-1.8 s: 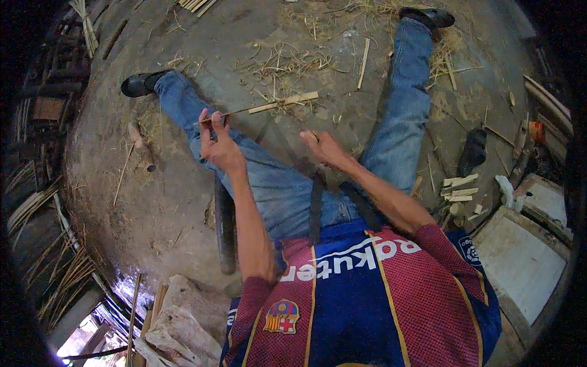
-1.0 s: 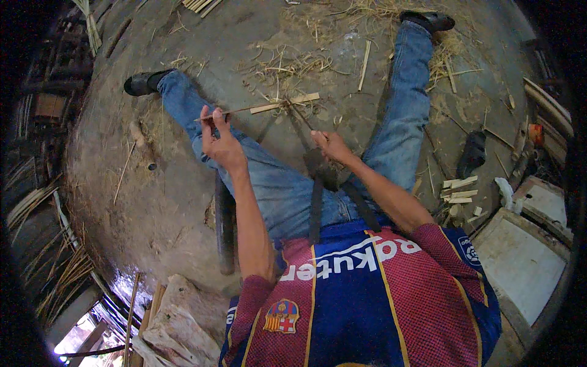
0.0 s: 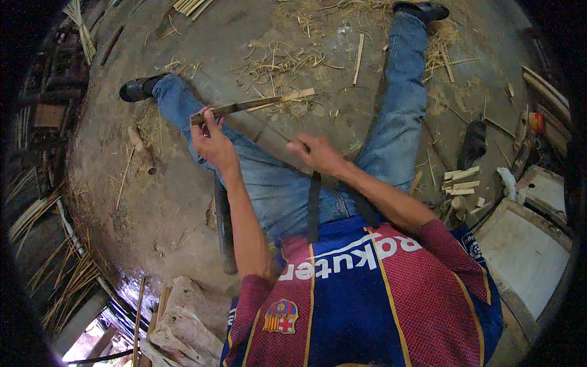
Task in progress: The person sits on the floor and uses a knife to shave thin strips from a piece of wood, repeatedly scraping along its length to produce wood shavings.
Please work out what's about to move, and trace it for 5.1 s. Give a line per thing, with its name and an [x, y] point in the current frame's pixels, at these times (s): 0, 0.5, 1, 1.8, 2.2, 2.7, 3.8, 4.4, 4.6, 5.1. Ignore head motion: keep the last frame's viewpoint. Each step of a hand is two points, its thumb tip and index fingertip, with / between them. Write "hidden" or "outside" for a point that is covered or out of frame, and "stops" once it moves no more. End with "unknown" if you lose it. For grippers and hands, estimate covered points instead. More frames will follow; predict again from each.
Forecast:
wooden-handled knife: [280, 134] [293, 127] [304, 117] [307, 114] [327, 86] [330, 87] [333, 85] [297, 103] [295, 118] [283, 112]
thin dark bamboo strip: [237, 107] [234, 110] [230, 113] [281, 140] [305, 104] [311, 96] [321, 100] [272, 124] [283, 142] [282, 138]
wide pale bamboo slat: hidden hidden [241, 259] [241, 259] [241, 259] [281, 240] [209, 260] [251, 132] [265, 142] [274, 144]
left hand: [209, 114]/[208, 111] [209, 114]/[208, 111] [222, 100]/[223, 100] [251, 118]/[246, 116] [330, 136]/[326, 125] [266, 237]/[265, 246] [178, 270]/[182, 267] [224, 114]/[239, 103] [237, 118]/[254, 106] [227, 119]/[244, 107]
right hand: [294, 145]/[299, 147] [303, 135]/[306, 138] [316, 129]/[323, 136] [317, 138]/[323, 140] [330, 117]/[336, 119] [327, 118]/[337, 117] [325, 111]/[332, 112] [305, 140]/[306, 136] [306, 152]/[309, 148] [300, 146]/[303, 139]

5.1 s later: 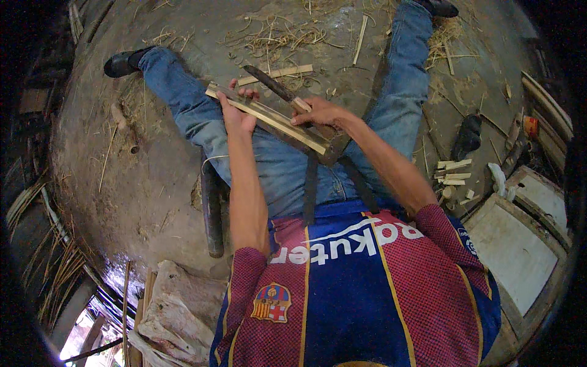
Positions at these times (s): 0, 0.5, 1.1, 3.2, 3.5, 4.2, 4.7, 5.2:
wooden-handled knife: [277, 88] [280, 93] [277, 101] [300, 92] [300, 93] [281, 94] [281, 75] [304, 73]
thin dark bamboo strip: [275, 115] [266, 114] [267, 117] [329, 70] stops
wide pale bamboo slat: [268, 120] [264, 122] [261, 121] [233, 86] [242, 79] [248, 82] [244, 100] [260, 101]
left hand: [217, 94]/[235, 81] [212, 97]/[237, 84] [212, 96]/[238, 86] [187, 100]/[185, 92] [204, 90]/[188, 84] [218, 84]/[205, 75] [205, 92]/[208, 83] [214, 89]/[220, 85]
right hand: [293, 124]/[296, 117] [292, 130]/[298, 123] [291, 132]/[298, 127] [301, 112]/[308, 106] [296, 109]/[299, 110] [294, 117]/[299, 122] [291, 114]/[307, 103] [295, 119]/[310, 98]

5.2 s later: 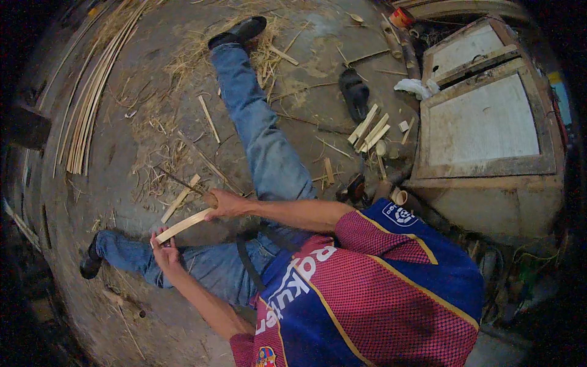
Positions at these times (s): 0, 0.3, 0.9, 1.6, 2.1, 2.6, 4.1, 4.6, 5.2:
wooden-handled knife: [188, 185] [191, 183] [195, 191] [335, 123] [362, 148] [401, 194] [374, 180] [364, 164] [345, 152]
wide pale bamboo slat: [184, 224] [188, 223] [188, 226] [312, 99] [334, 145] stops
thick brown bamboo tube: hidden hidden hidden [370, 197] [370, 197] [370, 197] [362, 208] [364, 214] [350, 204]
left hand: [152, 238]/[155, 232] [158, 235]/[161, 229] [158, 236]/[160, 230] [170, 222]/[173, 218] [177, 222]/[179, 220] [180, 218]/[183, 217] [193, 218]/[194, 217] stops
right hand: [207, 222]/[209, 196] [208, 221]/[211, 195] [207, 224]/[210, 201] [316, 121]/[323, 128] [355, 157]/[365, 154] [394, 199]/[401, 193] [366, 179]/[375, 180] [349, 177]/[350, 181] [327, 163]/[346, 151]

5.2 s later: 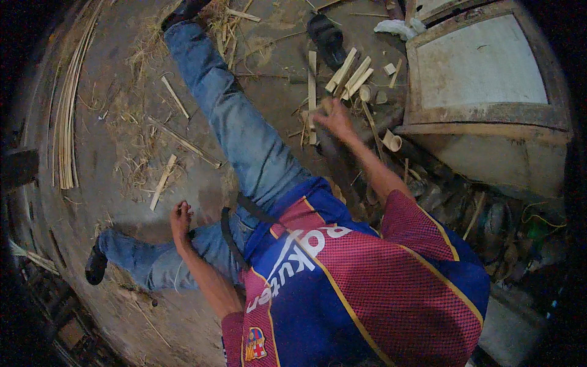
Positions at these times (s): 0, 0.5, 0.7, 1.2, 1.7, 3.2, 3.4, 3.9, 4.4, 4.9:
wooden-handled knife: [328, 101] [386, 67] [406, 47] [331, 42] [332, 109] [166, 203] stops
wide pale bamboo slat: [312, 95] [312, 95] [312, 95] [312, 95] [312, 95] [309, 83] [322, 57] [314, 73] [282, 78] [270, 71]
thick brown bamboo tube: [338, 161] [358, 127] [363, 123] [319, 121] [298, 135] stops
left hand: [183, 203]/[185, 202] [185, 202]/[186, 200] [186, 203]/[187, 202] [185, 204]/[187, 203] [182, 196]/[186, 193] [173, 202]/[179, 194] stops
right hand: [311, 115]/[330, 100] [370, 70]/[385, 71] [388, 68]/[387, 65] [320, 58]/[326, 62] [323, 116]/[334, 106] [309, 92]/[319, 91] [323, 56]/[327, 57] [315, 58]/[307, 64] [296, 53]/[283, 67] [276, 64]/[275, 76]

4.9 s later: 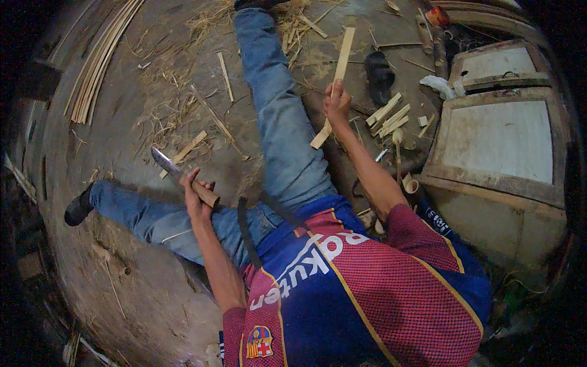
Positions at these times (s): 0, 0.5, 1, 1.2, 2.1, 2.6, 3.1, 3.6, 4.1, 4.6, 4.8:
wooden-handled knife: [182, 177] [182, 184] [182, 179] [184, 177] [182, 178] [194, 177] [187, 156] [206, 111] [187, 140] [198, 115] [207, 94]
wide pale bamboo slat: [337, 88] [339, 73] [329, 67] [322, 66] [258, 67] [198, 161] [196, 158] [191, 153] [168, 152] [182, 185] [180, 199]
left hand: [188, 176]/[196, 170] [189, 178]/[196, 173] [186, 175]/[194, 171] [186, 173]/[195, 169] [187, 174]/[195, 170] [201, 172]/[210, 167] [210, 171]/[212, 167] [206, 169]/[212, 167] [184, 163]/[191, 163] [201, 196]/[210, 198] [204, 212]/[211, 213]
right hand: [332, 83]/[325, 93] [337, 74]/[334, 85] [320, 71]/[311, 81] [317, 71]/[306, 81] [256, 68]/[261, 83] [201, 156]/[203, 158] [196, 177]/[207, 168] [212, 128]/[221, 125] [214, 144]/[221, 137] [222, 116]/[226, 108] [219, 104]/[225, 98]

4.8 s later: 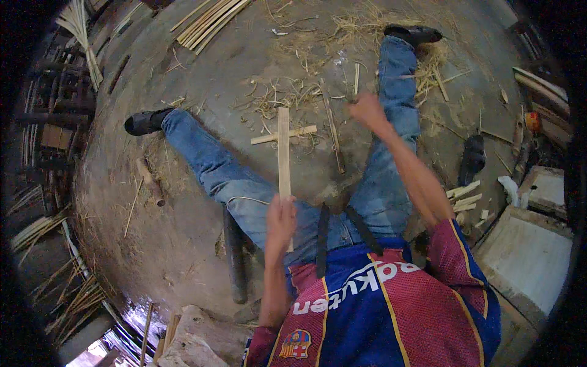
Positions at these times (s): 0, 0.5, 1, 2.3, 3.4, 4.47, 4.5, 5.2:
wooden-handled knife: [338, 95] [285, 157] [279, 166] [307, 127] [324, 96] [315, 109] [311, 116] [336, 143]
wide pale bamboo slat: [284, 176] [286, 166] [287, 169] [284, 172] [297, 187] [296, 205] [297, 201] [310, 142]
left hand: [291, 198]/[295, 202] [289, 190]/[288, 195] [287, 200]/[285, 203] [288, 185]/[294, 191] [297, 212]/[303, 218] [296, 223]/[297, 225] [296, 220]/[295, 220] [312, 167]/[310, 169]
right hand: [345, 111]/[351, 108] [319, 148]/[321, 141] [315, 165]/[313, 154] [320, 152]/[324, 147] [333, 130]/[341, 129] [325, 139]/[330, 133] [320, 145]/[326, 139] [329, 148]/[326, 165]

